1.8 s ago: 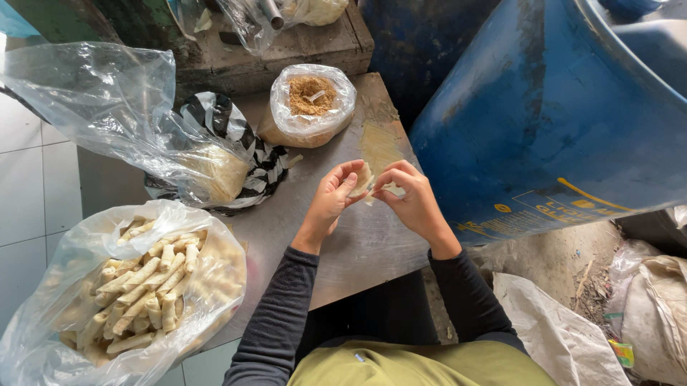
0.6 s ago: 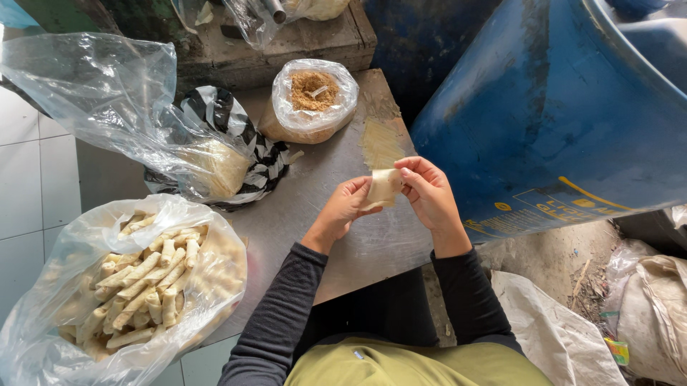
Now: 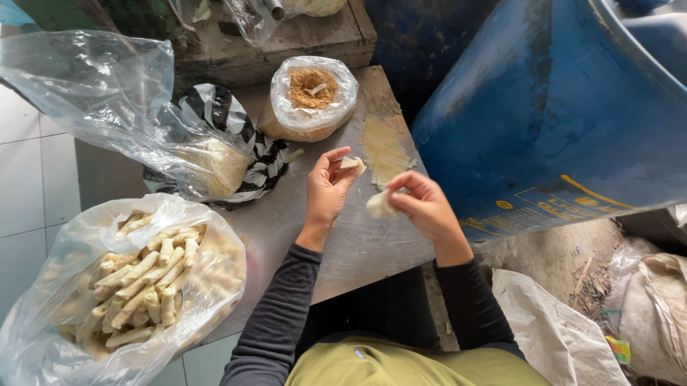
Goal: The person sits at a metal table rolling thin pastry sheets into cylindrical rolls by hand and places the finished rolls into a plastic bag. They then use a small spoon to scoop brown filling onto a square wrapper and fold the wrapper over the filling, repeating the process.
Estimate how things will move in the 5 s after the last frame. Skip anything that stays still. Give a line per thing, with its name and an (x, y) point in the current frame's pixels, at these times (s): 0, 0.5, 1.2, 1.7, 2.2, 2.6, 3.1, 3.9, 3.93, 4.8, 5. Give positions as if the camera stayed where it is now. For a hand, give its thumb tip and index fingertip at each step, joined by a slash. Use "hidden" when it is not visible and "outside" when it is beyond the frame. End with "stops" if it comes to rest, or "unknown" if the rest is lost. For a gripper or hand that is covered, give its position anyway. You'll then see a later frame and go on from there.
thin pastry wrapper: (381, 205) (354, 231) (354, 231) (354, 231) (354, 231) (362, 219) (397, 192) (400, 187) stops
thin pastry wrapper: (351, 166) (385, 182) (386, 177) (382, 178) (387, 176) (387, 176) hidden hidden hidden hidden hidden
left hand: (358, 169)/(349, 149) (382, 191)/(375, 168) (382, 184)/(376, 190) (374, 188)/(366, 194) (332, 221)/(314, 220) (346, 226)/(337, 225) (378, 189)/(375, 181) (377, 169)/(358, 146) (377, 170)/(358, 147) (368, 177)/(353, 156) (367, 176)/(352, 155)
right hand: (392, 194)/(390, 186) (390, 185)/(389, 182) (394, 174)/(395, 171) (390, 174)/(388, 171) (372, 197)/(375, 187) (359, 211)/(366, 206) (401, 177)/(394, 173) (419, 127)/(400, 94) (417, 127)/(397, 93) (411, 133)/(390, 121) (417, 133)/(397, 123)

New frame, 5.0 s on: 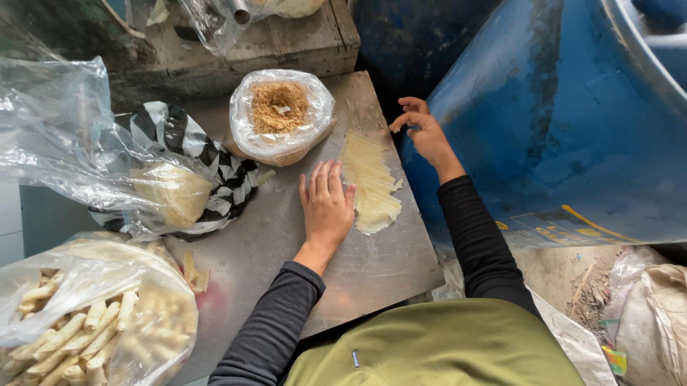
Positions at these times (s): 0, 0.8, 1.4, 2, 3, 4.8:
left hand: (354, 186)/(338, 163) (375, 201)/(341, 169) (379, 205)/(350, 170) (379, 207)/(350, 171) (383, 209)/(350, 174) (386, 208)/(354, 173)
right hand: (411, 136)/(389, 126) (409, 128)/(381, 121) (409, 203)/(373, 194) (412, 181)/(382, 172) (426, 132)/(387, 115) (395, 106)/(375, 95)

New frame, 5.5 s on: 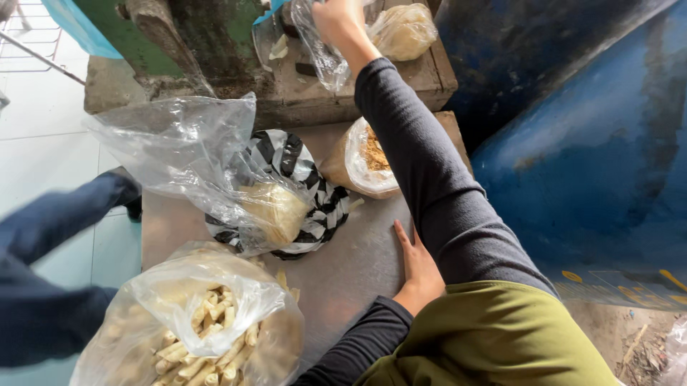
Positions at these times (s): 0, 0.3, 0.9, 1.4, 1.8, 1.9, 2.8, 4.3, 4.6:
small clear plastic bag of paste: (325, 48) (331, 49) (327, 34) (334, 33) (392, 22) (400, 17) (397, 80) (378, 79) (383, 77)
left hand: (444, 269)/(430, 230) (454, 255)/(433, 222) (448, 248)/(429, 207) (445, 246)/(431, 210) (460, 244)/(431, 206) (459, 243)/(430, 206) (460, 241)/(430, 204) (465, 244)/(434, 206) (465, 244)/(434, 206)
right hand: outside/(313, 1) (318, 24)/(334, 13) (352, 42)/(354, 24) (353, 49)/(361, 35) (432, 2)/outside (442, 6)/outside (436, 70)/(428, 67) (410, 78)/(400, 47) (418, 75)/(405, 38)

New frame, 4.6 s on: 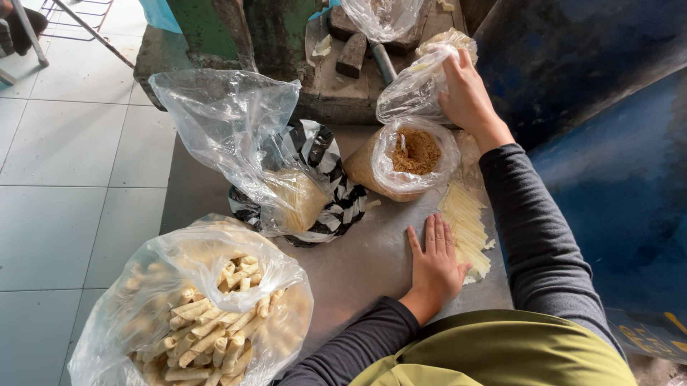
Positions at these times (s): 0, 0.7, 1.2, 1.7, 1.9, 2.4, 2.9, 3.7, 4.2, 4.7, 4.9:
small lump of yellowish paste: hidden hidden hidden hidden hidden hidden (436, 89) (435, 86) (481, 126) (462, 158) (466, 159)
right hand: (446, 93)/(440, 56) (448, 87)/(451, 60) (460, 93)/(439, 71) (463, 85)/(441, 66) (461, 92)/(440, 67) (462, 87)/(433, 74) (455, 94)/(444, 87) (440, 92)/(444, 85) (497, 136)/(485, 126) (483, 179)/(462, 158) (489, 186)/(470, 167)

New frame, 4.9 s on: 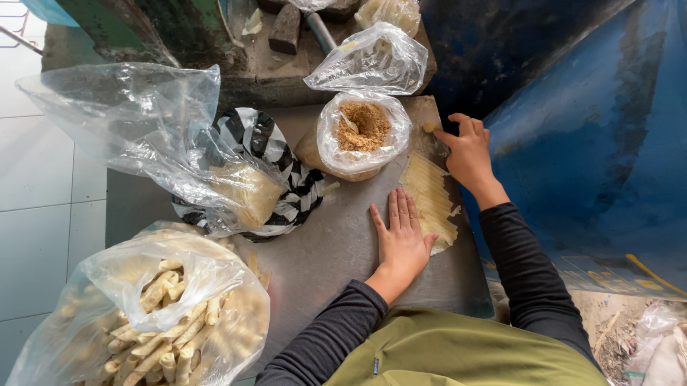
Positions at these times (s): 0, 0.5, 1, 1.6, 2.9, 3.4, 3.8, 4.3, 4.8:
right hand: (458, 150)/(437, 133) (456, 149)/(428, 129) (441, 130)/(438, 122) (462, 218)/(432, 202) (441, 177)/(407, 182) (463, 143)/(430, 122) (457, 135)/(422, 126) (450, 112)/(435, 100) (452, 140)/(431, 120)

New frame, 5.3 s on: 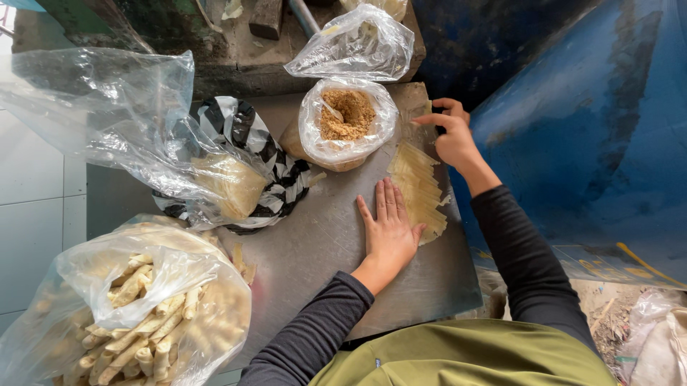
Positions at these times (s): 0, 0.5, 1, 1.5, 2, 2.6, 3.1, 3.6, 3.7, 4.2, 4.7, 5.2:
thin pastry wrapper: (433, 226) (433, 226) (433, 226) (433, 226) (433, 226) (406, 223) (420, 228) (416, 207) (418, 208) (435, 193) (425, 208) (353, 256)
left hand: (424, 225)/(394, 185) (421, 223)/(393, 185) (422, 224)/(392, 185) (419, 220)/(391, 182) (420, 209)/(392, 170) (392, 211)/(387, 203) (396, 201)/(390, 199) (400, 195)/(396, 179) (401, 198)/(399, 182) (391, 201)/(396, 198) (359, 217)/(363, 203) (269, 234)/(265, 218)
right hand: (443, 146)/(414, 125) (441, 157)/(409, 149) (442, 151)/(400, 155) (442, 140)/(404, 127) (466, 165)/(434, 147) (408, 204)/(407, 194) (428, 216)/(431, 203) (420, 181)/(417, 182) (419, 182)/(416, 182) (444, 161)/(438, 163) (434, 165)/(430, 163) (352, 246)/(353, 231)

